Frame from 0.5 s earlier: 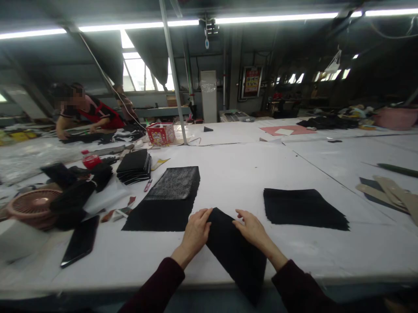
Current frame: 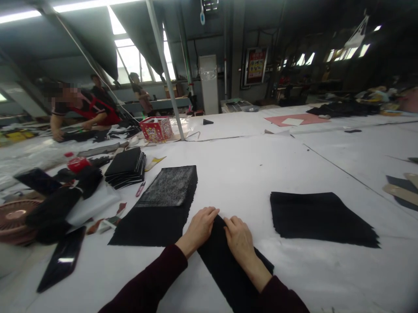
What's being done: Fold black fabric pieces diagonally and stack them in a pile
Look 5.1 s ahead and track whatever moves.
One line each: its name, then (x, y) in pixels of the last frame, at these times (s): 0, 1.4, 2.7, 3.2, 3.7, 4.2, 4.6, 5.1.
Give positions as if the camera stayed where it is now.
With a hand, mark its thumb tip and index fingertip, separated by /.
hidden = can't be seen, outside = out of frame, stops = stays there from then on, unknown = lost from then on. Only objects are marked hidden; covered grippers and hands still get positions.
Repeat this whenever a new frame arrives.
black fabric piece: (229, 265) (228, 263) (230, 267) (231, 269) (233, 270) (235, 271) stops
left hand: (210, 220)/(221, 212) (215, 224)/(224, 217) (221, 235)/(231, 226) (225, 240)/(236, 230) (229, 244)/(241, 235) (233, 247)/(245, 240) (234, 250)/(250, 244) (238, 254)/(255, 248)
right hand: (228, 227)/(223, 221) (232, 232)/(227, 225) (244, 246)/(237, 237) (248, 251)/(241, 242) (255, 256)/(246, 246) (262, 263)/(252, 252) (263, 266)/(255, 257) (268, 271)/(260, 262)

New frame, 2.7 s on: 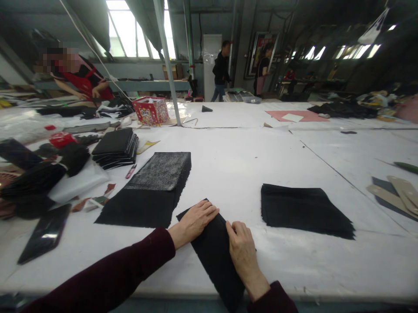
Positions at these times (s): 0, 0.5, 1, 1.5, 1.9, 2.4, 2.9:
left hand: (210, 221)/(221, 213) (213, 226)/(225, 217) (217, 229)/(229, 221) (220, 233)/(233, 226) (222, 234)/(237, 230) (224, 238)/(241, 234) (227, 243)/(245, 238)
right hand: (231, 232)/(225, 224) (235, 237)/(229, 228) (241, 242)/(234, 232) (246, 248)/(238, 238) (247, 251)/(240, 242) (252, 255)/(244, 247) (255, 258)/(247, 255)

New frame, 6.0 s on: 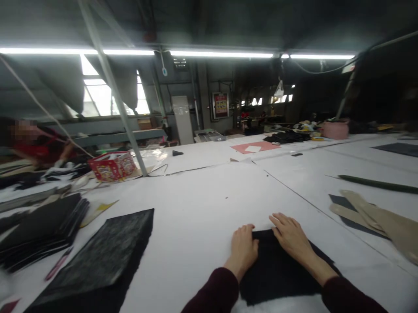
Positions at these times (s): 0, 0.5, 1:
black fabric piece: (281, 265) (273, 253) (264, 259)
left hand: (256, 242)/(256, 232) (245, 245)/(244, 235) (97, 309)/(97, 308)
right hand: (277, 230)/(270, 223) (276, 242)/(264, 234) (231, 278)/(232, 264)

